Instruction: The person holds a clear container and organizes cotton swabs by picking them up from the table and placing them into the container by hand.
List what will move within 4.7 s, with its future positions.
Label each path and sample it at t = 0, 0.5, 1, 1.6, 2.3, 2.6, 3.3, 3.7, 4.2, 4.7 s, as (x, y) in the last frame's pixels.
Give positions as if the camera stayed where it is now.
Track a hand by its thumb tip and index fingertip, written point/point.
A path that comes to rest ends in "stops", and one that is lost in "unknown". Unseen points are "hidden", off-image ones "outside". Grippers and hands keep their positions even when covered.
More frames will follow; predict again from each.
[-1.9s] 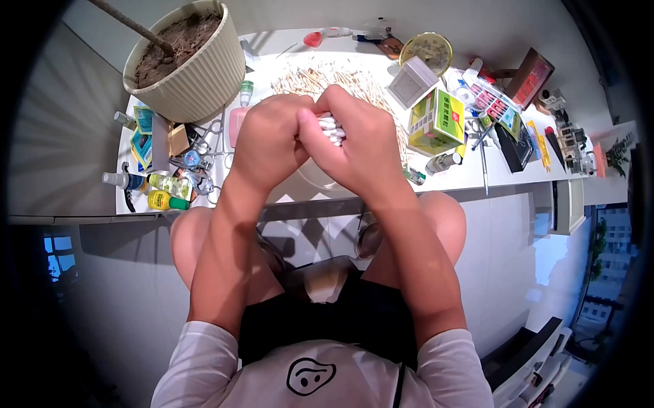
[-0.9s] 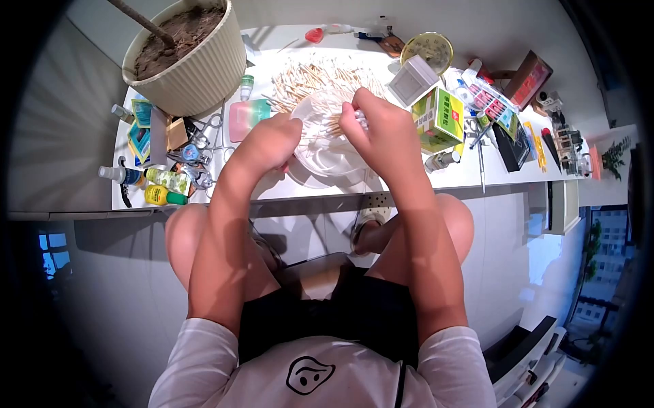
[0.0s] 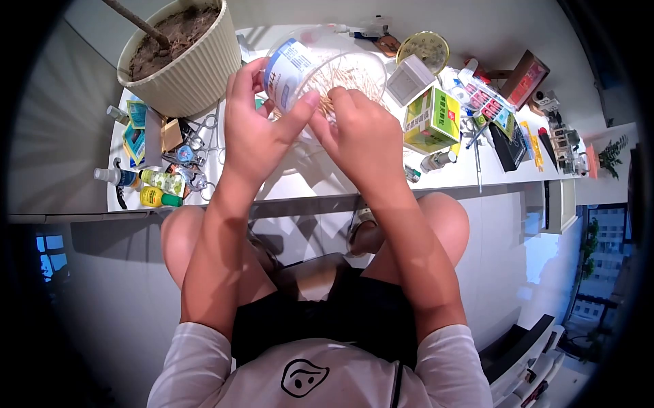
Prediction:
clear round plastic container: (325, 80) (322, 74) (333, 84) (315, 83) (310, 83) (306, 82) (294, 86) (293, 88) (309, 95) (312, 94)
bunch of cotton swabs: (327, 104) (314, 89) (314, 91) (308, 88) (309, 88) (308, 85) (301, 86) stops
left hand: (312, 98)/(275, 63) (300, 87)/(259, 44) (305, 98)/(263, 43) (297, 92)/(252, 42) (276, 85)/(240, 42) (272, 85)/(239, 42) (273, 85)/(239, 43) (276, 88)/(237, 43) (285, 98)/(241, 44) (281, 99)/(239, 44)
right hand: (315, 110)/(338, 111) (338, 98)/(334, 83) (338, 95)/(345, 89) (320, 115)/(325, 102) (355, 93)/(353, 86) (355, 94)/(355, 94) (314, 110)/(322, 91) (302, 117)/(325, 80) (297, 109)/(322, 82) (292, 115)/(319, 79)

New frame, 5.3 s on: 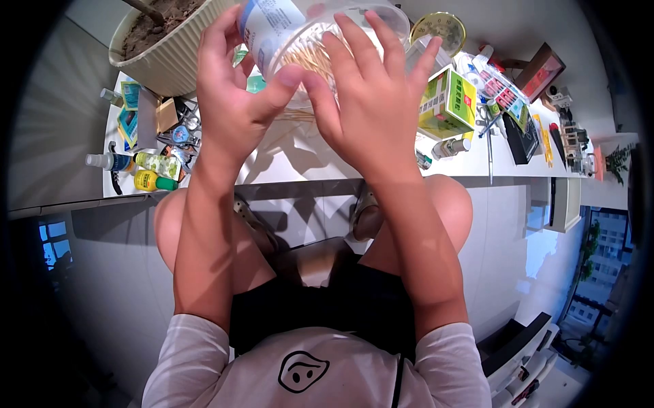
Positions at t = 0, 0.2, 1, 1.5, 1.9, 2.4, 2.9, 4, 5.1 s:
clear round plastic container: (322, 43) (310, 39) (300, 35) (303, 38) (304, 41) (304, 40) (313, 41) (280, 27) (279, 8)
bunch of cotton swabs: (310, 57) (308, 53) (298, 56) (302, 60) (306, 66) (306, 64) (310, 64) (277, 53) (266, 49)
left hand: (285, 69)/(240, 13) (265, 57)/(226, 14) (230, 40)/(223, 12) (236, 32)/(241, 14) (233, 22)/(250, 20) (236, 27)/(247, 19) (245, 38)/(246, 15) (206, 34)/(210, 7) (237, 27)/(210, 2)
right hand: (303, 78)/(336, 50) (313, 92)/(335, 78) (335, 78)/(340, 57) (328, 86)/(371, 21) (344, 67)/(383, 19) (343, 56)/(363, 29) (317, 85)/(384, 15) (346, 121)/(346, 117) (292, 45)/(295, 37)

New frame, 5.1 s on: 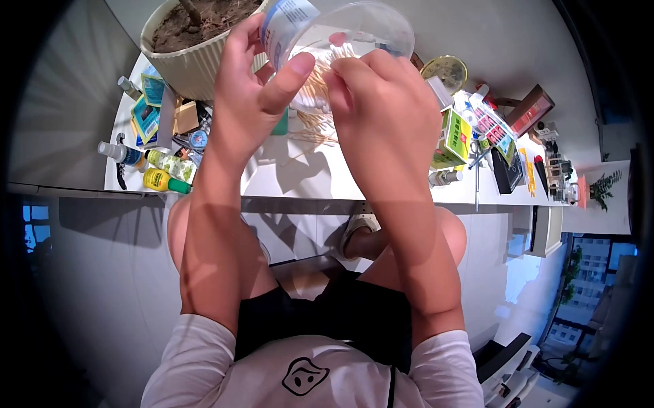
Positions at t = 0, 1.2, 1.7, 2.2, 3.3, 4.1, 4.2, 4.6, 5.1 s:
clear round plastic container: (337, 46) (331, 50) (342, 59) (343, 62) stops
bunch of cotton swabs: (319, 80) (327, 74) (333, 82) (335, 81) stops
left hand: (308, 57)/(267, 19) (282, 50)/(261, 18) (298, 59)/(271, 20) stops
right hand: (343, 81)/(347, 75) (406, 72)/(403, 58) (363, 104)/(368, 93) (345, 107)/(345, 90) (383, 95)/(390, 86) (370, 102)/(378, 91) (369, 102)/(378, 91) (359, 104)/(366, 87) (388, 87)/(392, 77)

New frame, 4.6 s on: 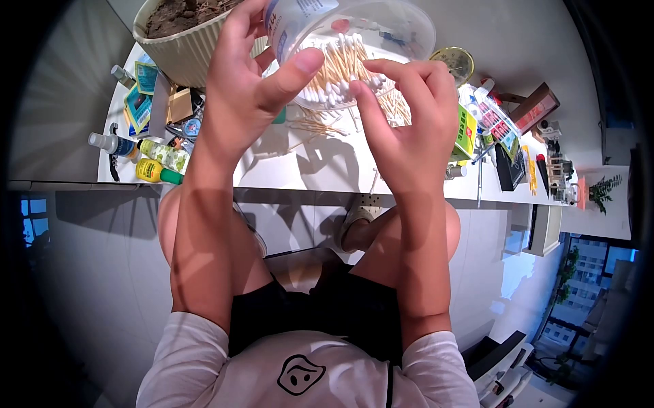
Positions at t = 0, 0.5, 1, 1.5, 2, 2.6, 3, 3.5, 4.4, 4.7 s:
right hand: (363, 91)/(372, 73) (396, 74)/(401, 63) (382, 97)/(387, 82) (362, 96)/(368, 81) (391, 63)/(393, 58) (365, 92)/(371, 74) (367, 89)/(371, 77) (369, 102)/(363, 86) (395, 94)/(391, 76) (403, 85)/(402, 68)

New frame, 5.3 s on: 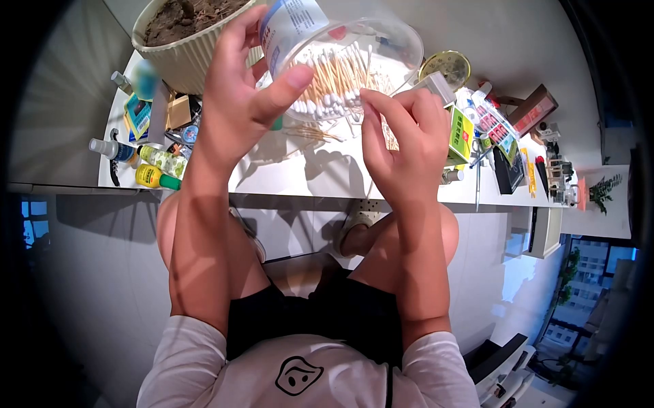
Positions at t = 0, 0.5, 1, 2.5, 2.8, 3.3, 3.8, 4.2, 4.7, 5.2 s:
clear round plastic container: (341, 59) (343, 61) (342, 61) (341, 65) (342, 65) (342, 65) (352, 71) (354, 69) (345, 66) (347, 66)
right hand: (370, 117)/(369, 100) (367, 111)/(367, 95) (377, 105)/(381, 94) (372, 116)/(377, 108) (370, 113)/(372, 106) (378, 109)/(382, 107) (347, 122)/(347, 104) (377, 116)/(377, 102) (361, 125)/(363, 110) (346, 125)/(344, 112)

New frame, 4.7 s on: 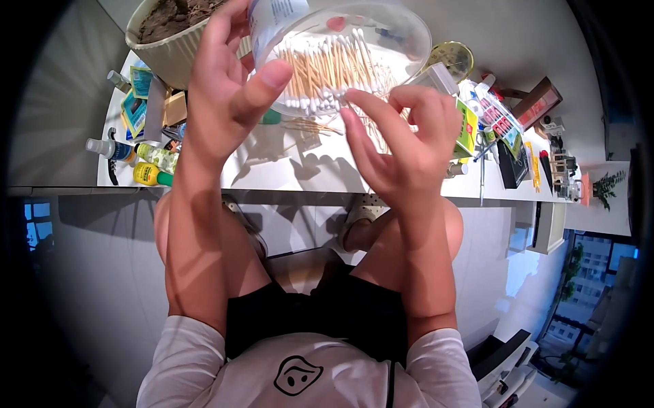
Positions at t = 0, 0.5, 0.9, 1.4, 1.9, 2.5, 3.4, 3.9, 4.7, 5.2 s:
clear round plastic container: (340, 53) (342, 53) (347, 57) (350, 59) (351, 60) (344, 57) (347, 57) (354, 59) stops
bunch of cotton swabs: (325, 71) (329, 71) (334, 72) (337, 74) (336, 74) (329, 73) (333, 75) (338, 75) stops
left hand: (274, 68)/(254, 2) (289, 66)/outside (286, 69)/(262, 4) (286, 73)/(265, 5) (285, 64)/(266, 3) (265, 56)/(261, 1) (262, 60)/(263, 1) unknown
right hand: (359, 116)/(360, 100) (343, 116)/(341, 103) (337, 118)/(336, 107) (335, 111)/(338, 102) (324, 117)/(343, 104) (361, 119)/(379, 89) (361, 111)/(409, 74) (337, 112)/(407, 53) (336, 106)/(431, 50) (341, 101)/(428, 48)

